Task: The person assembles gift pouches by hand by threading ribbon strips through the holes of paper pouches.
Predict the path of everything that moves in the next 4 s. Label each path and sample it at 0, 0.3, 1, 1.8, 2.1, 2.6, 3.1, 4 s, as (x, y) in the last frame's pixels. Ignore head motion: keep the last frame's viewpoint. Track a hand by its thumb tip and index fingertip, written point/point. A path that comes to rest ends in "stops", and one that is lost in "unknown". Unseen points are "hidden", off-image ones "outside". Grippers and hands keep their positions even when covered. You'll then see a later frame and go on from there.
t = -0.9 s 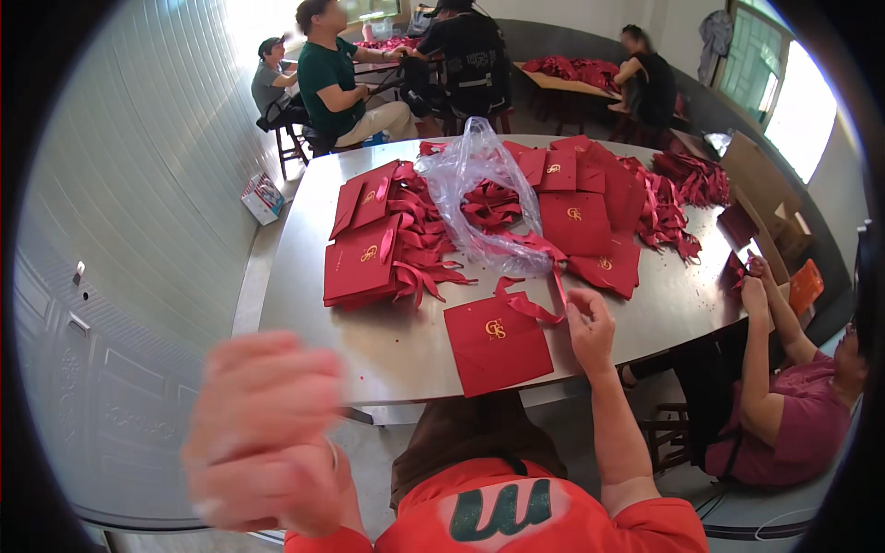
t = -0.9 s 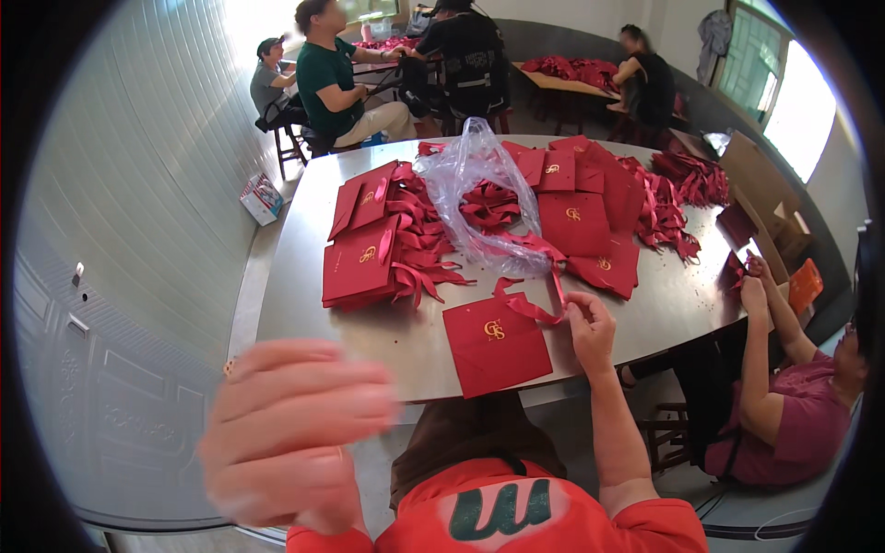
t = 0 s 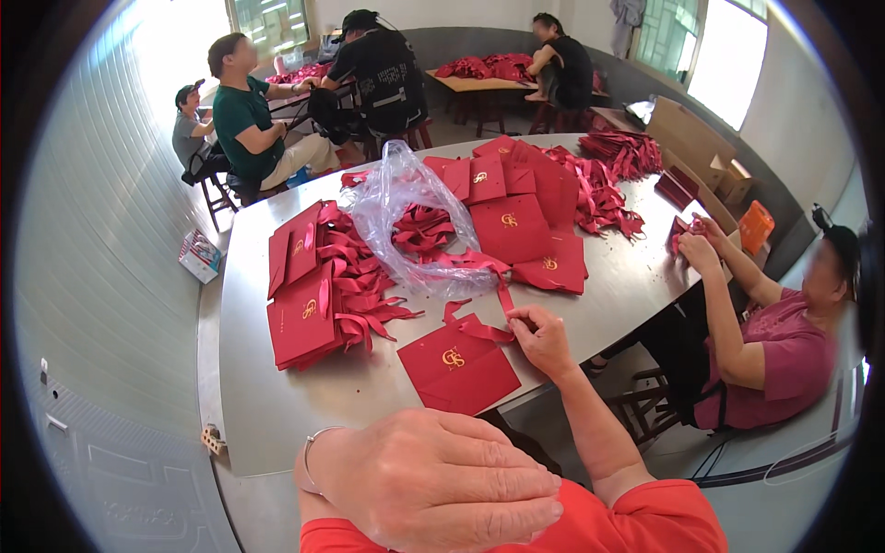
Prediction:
left hand: (529, 520)/(545, 501) (505, 504)/(520, 483) (503, 497)/(516, 477) (502, 481)/(517, 463) (505, 483)/(520, 464) (502, 479)/(519, 461) (504, 476)/(518, 460) (495, 472)/(525, 450)

